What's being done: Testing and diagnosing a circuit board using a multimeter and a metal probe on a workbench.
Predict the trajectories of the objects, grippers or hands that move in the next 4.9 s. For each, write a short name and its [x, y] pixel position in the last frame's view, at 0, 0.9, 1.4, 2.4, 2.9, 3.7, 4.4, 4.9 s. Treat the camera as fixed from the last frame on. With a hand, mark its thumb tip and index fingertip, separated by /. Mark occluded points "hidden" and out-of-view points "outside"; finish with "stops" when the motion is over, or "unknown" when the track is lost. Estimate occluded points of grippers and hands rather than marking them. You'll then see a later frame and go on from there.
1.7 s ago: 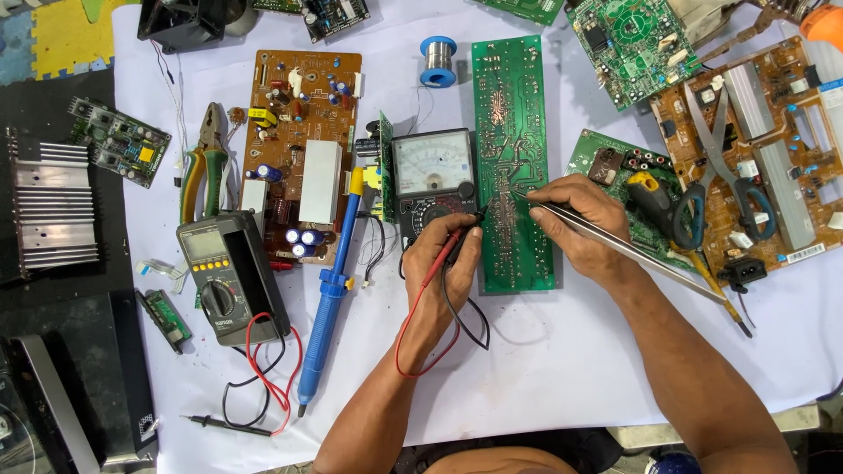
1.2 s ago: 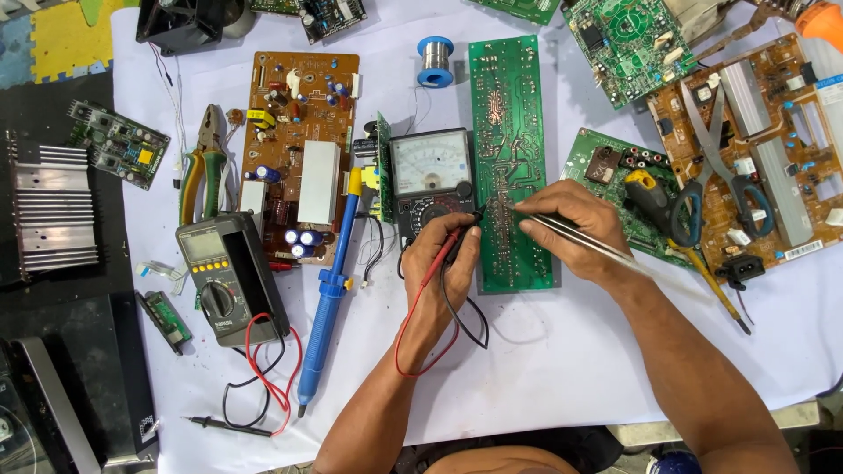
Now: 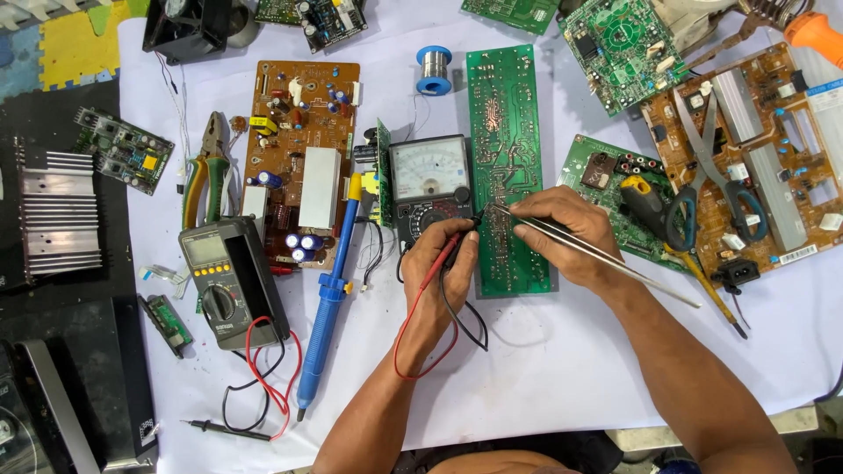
long metal tweezers: [595, 254] [589, 271] [602, 264] [596, 267] [595, 270] [603, 257] [598, 260] [593, 251]
red multimeter probe: [444, 254] [449, 259] [449, 263] [449, 269] [451, 268] [464, 269] [468, 271] [478, 299]
black multimeter probe: [462, 236] [480, 254] [481, 275] [478, 286] [480, 285] [505, 266] [520, 285] [520, 285]
left hand: [472, 235]/[471, 223] [478, 242]/[476, 226] [479, 248]/[477, 233] [480, 253]/[477, 237] [480, 252]/[477, 236] [457, 268]/[468, 229] [457, 262]/[475, 230] [484, 252]/[481, 239]
right hand: [516, 227]/[515, 212] [522, 225]/[524, 211] [524, 232]/[523, 221] [524, 235]/[524, 222] [522, 237]/[525, 223] [533, 220]/[534, 210] [530, 220]/[531, 208] [530, 218]/[530, 204]

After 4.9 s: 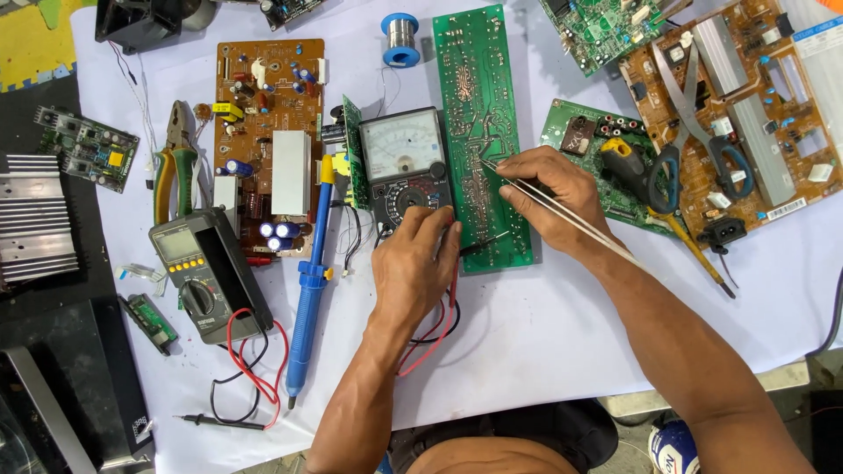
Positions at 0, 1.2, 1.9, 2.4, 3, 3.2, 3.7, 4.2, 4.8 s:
long metal tweezers: [566, 216] [578, 218] [564, 219] [573, 220] [556, 196] [567, 198] [558, 201] [540, 212] [533, 197]
left hand: [457, 226]/[453, 212] [469, 234]/[462, 214] [469, 235]/[463, 212] [469, 234]/[463, 212] [468, 235]/[463, 213] [466, 234]/[462, 213] [466, 234]/[463, 211] [488, 270]/[467, 206] [485, 273]/[469, 208]
right hand: [501, 186]/[500, 172] [504, 184]/[502, 172] [513, 168]/[514, 154] [505, 176]/[507, 161] [505, 143]/[506, 130] [507, 153]/[505, 140] [498, 156]/[494, 140] [481, 168]/[479, 152] [472, 161]/[467, 143]

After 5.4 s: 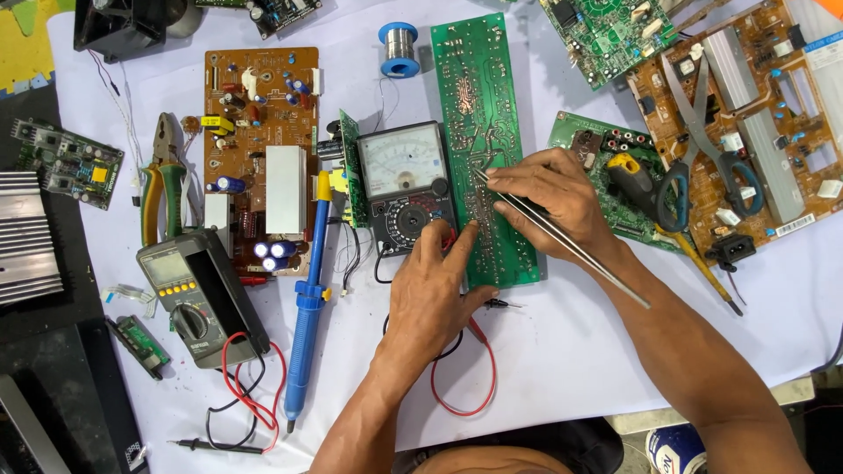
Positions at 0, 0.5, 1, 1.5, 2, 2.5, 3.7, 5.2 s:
long metal tweezers: [562, 238] [565, 243] [568, 235] [583, 235] [586, 235] [575, 248] [584, 239] [575, 240]
black multimeter probe: [493, 303] [493, 303] [493, 303] [493, 303] [493, 303] [493, 303] [474, 303] [433, 248]
left hand: [491, 293]/[474, 226] [492, 294]/[473, 226] [492, 294]/[474, 227] [490, 294]/[474, 228] [491, 293]/[474, 229] [487, 271]/[459, 266] [456, 308]/[456, 300] [446, 236]/[450, 211]

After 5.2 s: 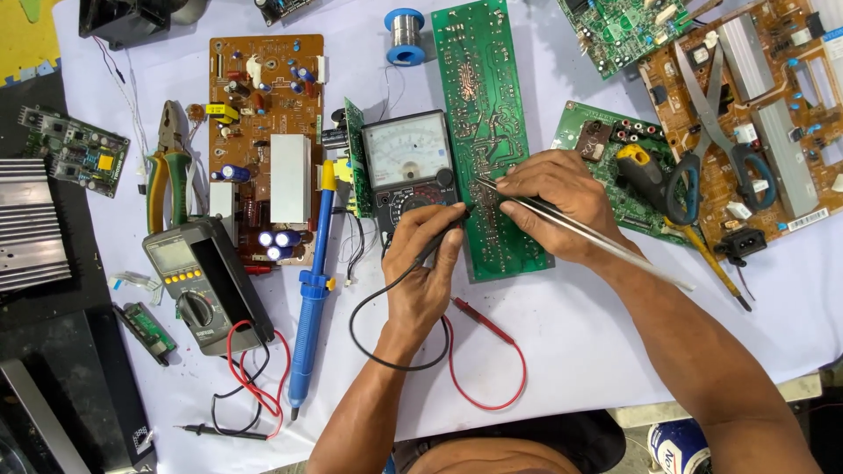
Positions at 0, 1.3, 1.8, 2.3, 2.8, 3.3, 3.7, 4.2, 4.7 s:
long metal tweezers: [584, 233] [570, 237] [612, 225] [594, 224] [581, 230] [578, 232] [590, 238] [612, 221] [623, 225]
left hand: [453, 228]/[457, 202] [465, 228]/[467, 205] [457, 231]/[462, 209] [465, 236]/[470, 216] [461, 229]/[464, 208] [453, 225]/[458, 204] [454, 230]/[463, 213] stops
right hand: [498, 201]/[498, 192] [502, 195]/[500, 184] [512, 207]/[512, 204] [507, 196]/[506, 190] [501, 198]/[500, 189] [502, 195]/[501, 184] [502, 208]/[502, 204] [513, 213]/[510, 209] [520, 210]/[521, 207]

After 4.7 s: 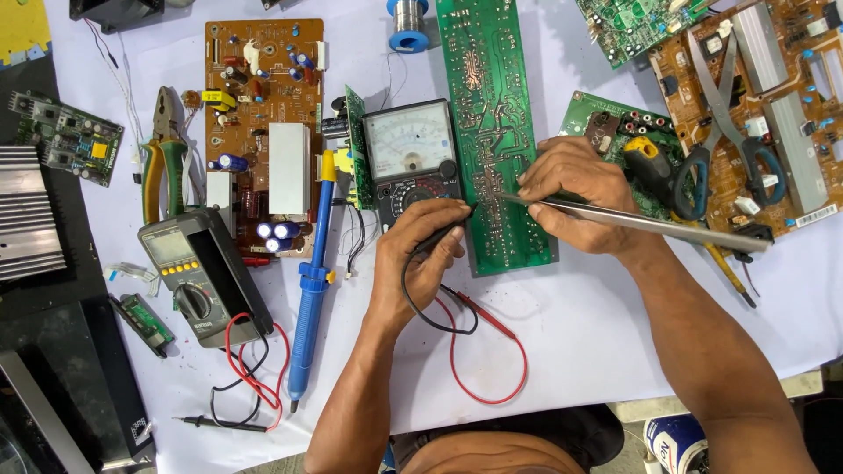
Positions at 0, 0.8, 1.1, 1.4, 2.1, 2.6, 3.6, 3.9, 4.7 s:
long metal tweezers: [632, 221] [640, 212] [627, 222] [647, 200] [616, 210] [599, 220] [620, 211] [614, 215] [638, 211]
right hand: [526, 205]/[527, 203] [531, 202]/[529, 201] [527, 197]/[526, 198] [533, 207]/[533, 209] [520, 194]/[521, 183] [505, 204]/[507, 195] [517, 207]/[519, 202] [515, 205]/[515, 199] [529, 201]/[532, 199]

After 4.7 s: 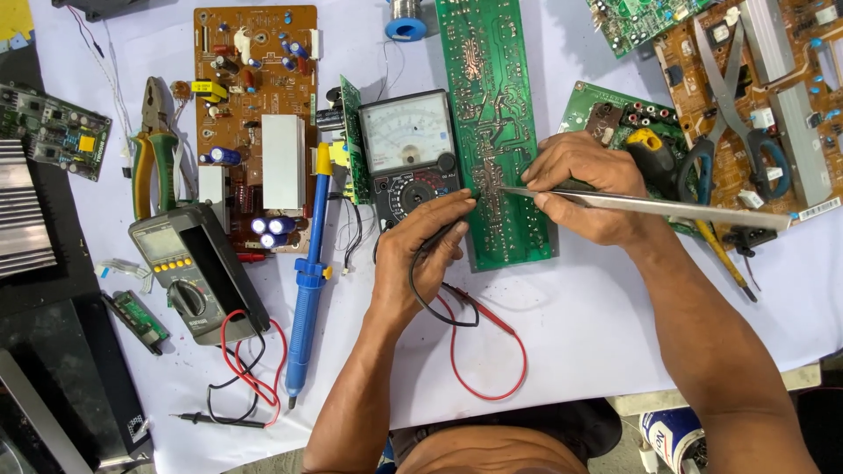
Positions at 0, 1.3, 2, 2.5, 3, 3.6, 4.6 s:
long metal tweezers: [643, 205] [661, 185] [642, 184] [629, 189] stops
left hand: [464, 224]/[476, 205] [475, 250]/[490, 235] [465, 252]/[480, 236] [461, 247]/[475, 234] [462, 242]/[475, 228] [460, 240]/[472, 221] [458, 225]/[469, 207]
right hand: [531, 194]/[534, 193] [548, 203]/[545, 204] [530, 216]/[530, 216] [525, 224]/[525, 223] [528, 222]/[526, 222] [526, 233]/[527, 232] [524, 196]/[527, 188]

